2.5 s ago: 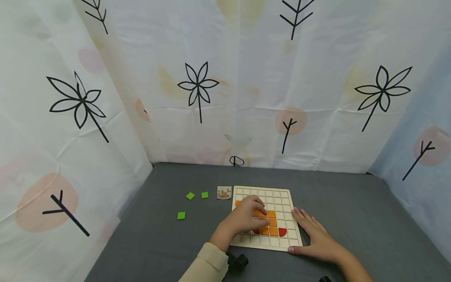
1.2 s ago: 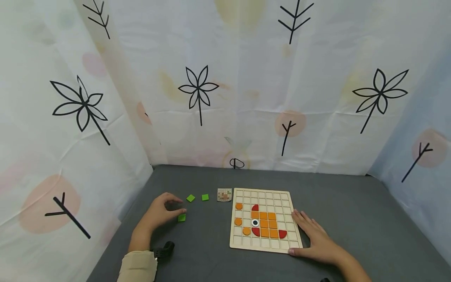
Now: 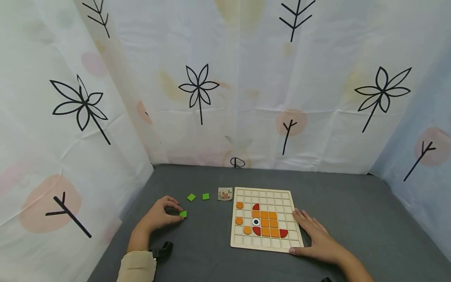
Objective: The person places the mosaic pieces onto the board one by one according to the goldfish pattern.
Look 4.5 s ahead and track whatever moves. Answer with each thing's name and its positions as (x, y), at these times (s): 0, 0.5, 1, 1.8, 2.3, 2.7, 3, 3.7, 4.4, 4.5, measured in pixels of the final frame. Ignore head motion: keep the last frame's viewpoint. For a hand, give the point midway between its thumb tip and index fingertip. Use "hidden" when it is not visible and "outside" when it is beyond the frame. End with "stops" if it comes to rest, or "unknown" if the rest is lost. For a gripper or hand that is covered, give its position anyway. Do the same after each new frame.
green square mosaic tile: (183, 214) (210, 209) (255, 200) (279, 201) stops
left hand: (181, 217) (208, 212) (255, 203) (280, 202) (279, 202) (272, 197) (248, 191) (191, 194) (188, 201) (189, 201)

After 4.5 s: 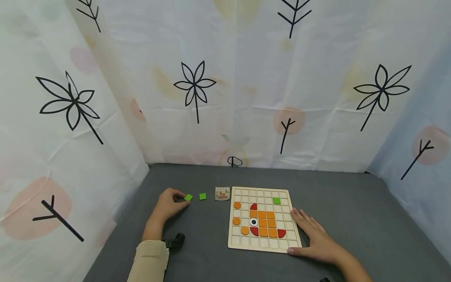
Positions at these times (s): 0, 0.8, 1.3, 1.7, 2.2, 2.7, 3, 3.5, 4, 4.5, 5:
green square mosaic tile: (188, 197) (188, 197) (191, 193) (216, 189) (265, 197) (280, 209) stops
left hand: (185, 201) (186, 201) (188, 195) (214, 192) (264, 199) (279, 209) (278, 209) (275, 207) (238, 195) (201, 193) (198, 196)

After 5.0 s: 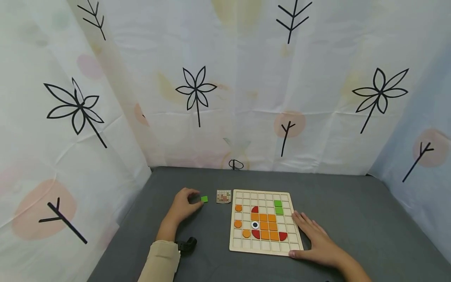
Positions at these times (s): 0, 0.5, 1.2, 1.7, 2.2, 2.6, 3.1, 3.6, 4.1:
green square mosaic tile: (204, 199) (204, 199) (204, 199) (204, 200) (209, 195) (246, 193) (286, 208) stops
left hand: (200, 199) (200, 201) (202, 200) (204, 201) (210, 197) (248, 196) (286, 210) (289, 213) (289, 213)

